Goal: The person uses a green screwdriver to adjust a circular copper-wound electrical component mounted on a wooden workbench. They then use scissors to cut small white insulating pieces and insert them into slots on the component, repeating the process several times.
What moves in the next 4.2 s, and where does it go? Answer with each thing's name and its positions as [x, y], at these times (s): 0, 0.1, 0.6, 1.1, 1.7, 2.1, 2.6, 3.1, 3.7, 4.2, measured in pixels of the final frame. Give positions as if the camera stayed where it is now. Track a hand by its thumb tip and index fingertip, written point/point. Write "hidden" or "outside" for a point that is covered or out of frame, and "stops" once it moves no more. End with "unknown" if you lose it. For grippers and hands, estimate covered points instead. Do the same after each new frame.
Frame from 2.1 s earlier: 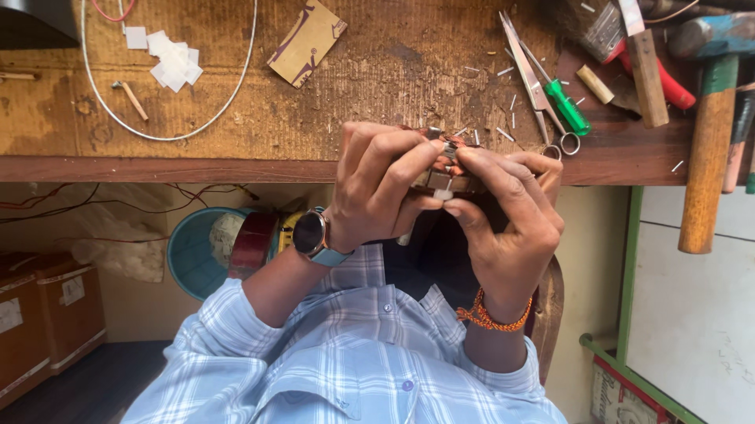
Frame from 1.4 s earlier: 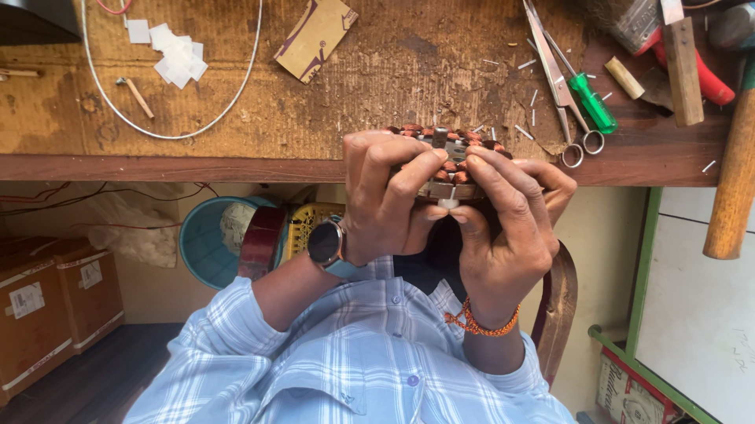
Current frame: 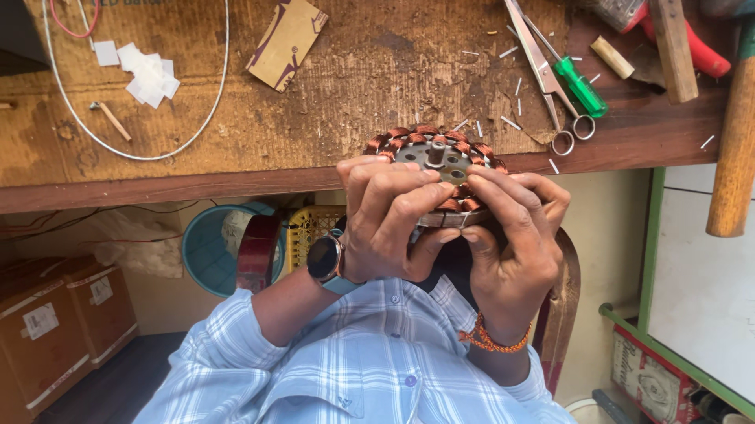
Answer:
copper-wound circular stator: [434, 172] [436, 170] [441, 160] [435, 165] [439, 77] [456, 71] [454, 73] [462, 71] [437, 65] [433, 71]
small white insulating piece: [465, 219] [462, 216] [454, 173] [419, 167] hidden hidden hidden hidden hidden hidden
left hand: [464, 236]/[448, 186] [460, 233]/[443, 181] [451, 192]/[429, 145] [419, 187]/[416, 138] [419, 99]/[427, 59] [433, 111]/[465, 54] [427, 113]/[463, 60] [438, 118]/[482, 76] [455, 120]/[490, 69] [138, 39]/[132, 16]
right hand: [452, 223]/[477, 179] [453, 218]/[473, 177] [440, 183]/[487, 123] [437, 162]/[461, 134] [447, 96]/[474, 51] [441, 127]/[458, 104] [462, 134]/[459, 116] [482, 115]/[474, 119] [468, 113]/[474, 122] [572, 118]/[559, 95]

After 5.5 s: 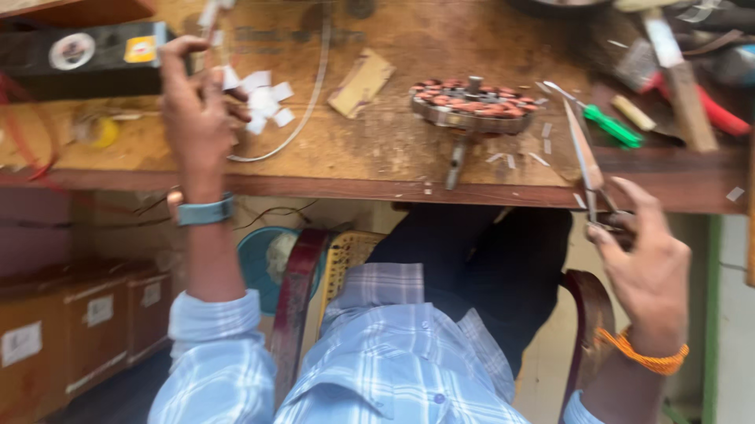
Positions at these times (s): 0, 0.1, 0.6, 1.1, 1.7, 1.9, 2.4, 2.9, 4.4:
steel scissors: [589, 172] [586, 175] [618, 203] [534, 236] [477, 234] [476, 232] [475, 231] [499, 231] [465, 238]
small white insulating piece: [228, 78] [217, 74] [252, 74] [409, 161] [474, 187] [470, 188] [467, 187] [434, 171] [460, 196]
left hand: [212, 63]/[202, 41] [207, 61]/[191, 33] [245, 71]/[251, 64] [396, 154]/[402, 141] [471, 176]/[470, 171] [466, 179]/[465, 176] [462, 175]/[464, 171] [430, 172]/[435, 150] [452, 191]/[455, 183]
right hand: [592, 229]/[628, 182] [596, 227]/[641, 182] [593, 236]/[612, 220] [481, 299]/[480, 263] [457, 318]/[443, 266] [459, 316]/[447, 268] [456, 311]/[447, 269] [466, 322]/[454, 255] [448, 328]/[434, 269]

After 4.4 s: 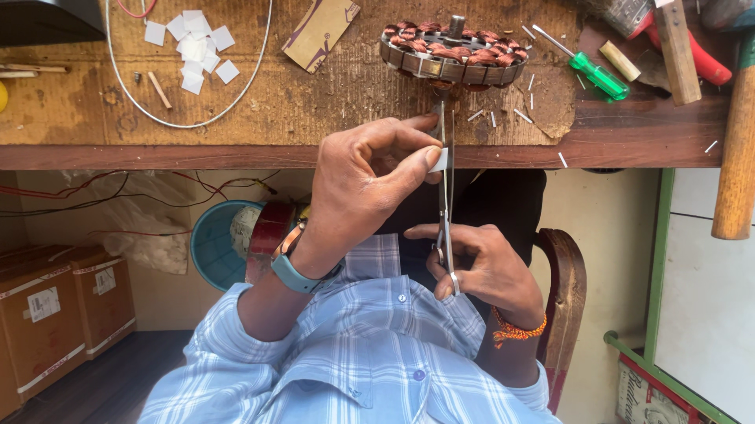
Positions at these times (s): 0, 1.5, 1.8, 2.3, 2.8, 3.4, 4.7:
steel scissors: [446, 206] [571, 83] stops
small white insulating piece: [439, 160] [447, 176] [454, 181] [465, 185] [457, 181] [445, 164] [444, 192]
left hand: [430, 155]/[434, 145] [434, 176]/[437, 169] [447, 180]/[451, 173] [457, 185]/[459, 179] [450, 181]/[449, 178] [440, 166]/[435, 162] [438, 197]/[436, 185]
right hand: [429, 299]/[411, 238] [468, 191]/[473, 155] [462, 181]/[466, 173] [469, 194]/[477, 181] [464, 193]/[469, 179] [450, 164]/[451, 155] [443, 191]/[454, 185]

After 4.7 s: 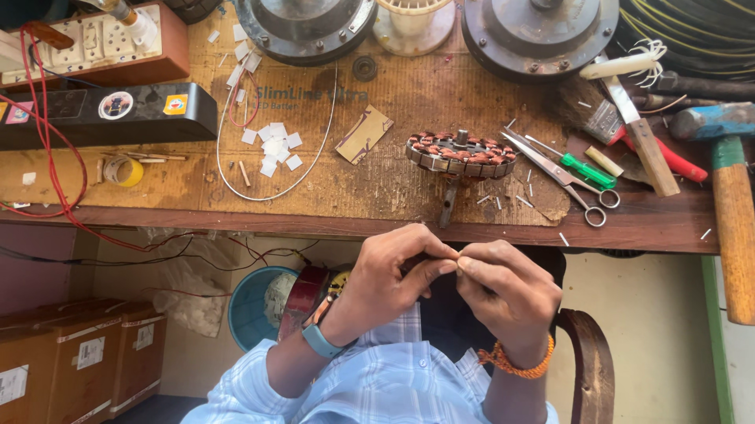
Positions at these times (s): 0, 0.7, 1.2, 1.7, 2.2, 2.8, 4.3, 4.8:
copper-wound circular stator: [460, 154] [460, 154] [460, 154] [460, 154] [460, 154] [460, 154] [468, 169] [464, 169]
small white insulating piece: [458, 261] [472, 263] [444, 264] [445, 240] [449, 240] [462, 288] [501, 164] [491, 176]
left hand: [452, 265]/[451, 255] [464, 266]/[461, 260] [434, 267]/[433, 262] [436, 239]/[439, 232] [445, 248]/[440, 237] [454, 304]/[463, 272] [470, 186]/[485, 98] [473, 189]/[486, 109]
right hand: [457, 261]/[466, 255] [476, 261]/[488, 259] [450, 266]/[456, 254] [449, 236]/[452, 230] [452, 242]/[460, 234] [473, 283]/[475, 278] [510, 161]/[521, 158] [501, 173]/[505, 166]

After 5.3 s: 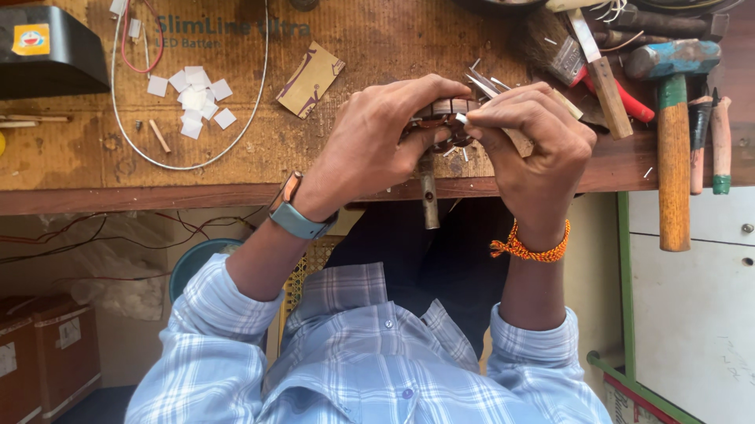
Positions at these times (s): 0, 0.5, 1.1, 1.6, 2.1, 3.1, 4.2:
copper-wound circular stator: [436, 120] [427, 128] [440, 133] [439, 122] [437, 119] [422, 161] [421, 176]
small white insulating piece: [461, 119] [443, 141] [464, 142] [465, 127] [465, 119] [430, 189] [443, 208]
left hand: [446, 132]/[462, 94] [441, 140]/[470, 77] [444, 147]/[457, 111] [443, 138]/[441, 105] [443, 135]/[446, 101] [433, 190]/[418, 142] [448, 217]/[422, 157]
right hand: [463, 118]/[475, 115] [452, 143]/[463, 134] [469, 138]/[480, 133] [471, 133]/[480, 125] [467, 133]/[468, 124] [429, 198]/[446, 152] [439, 206]/[458, 175]

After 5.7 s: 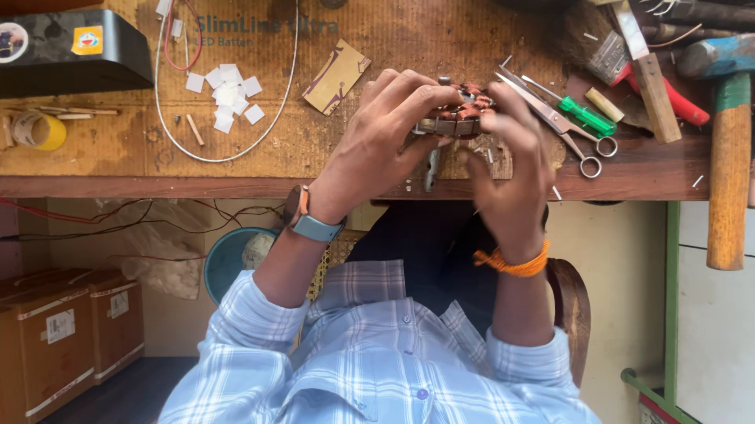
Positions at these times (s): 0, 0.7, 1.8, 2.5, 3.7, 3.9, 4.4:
copper-wound circular stator: [451, 111] [468, 111] [425, 103] stops
steel scissors: [558, 124] [558, 124] [566, 125] [568, 144] [488, 240] [489, 240] [511, 242]
small white insulating piece: hidden hidden [238, 95] [305, 178] [486, 188] [483, 186] [477, 199]
left hand: [443, 141]/[455, 95] [470, 152]/[502, 122] [262, 120]/[265, 102] [293, 167]/[293, 163] [482, 180]/[486, 179] [478, 179]/[481, 177] [469, 196]/[473, 182]
right hand: [455, 147]/[487, 115] [494, 168]/[482, 162] [572, 189]/[581, 177] [578, 207]/[604, 165] [460, 326]/[445, 278] [462, 326]/[446, 279] [476, 323]/[456, 270]

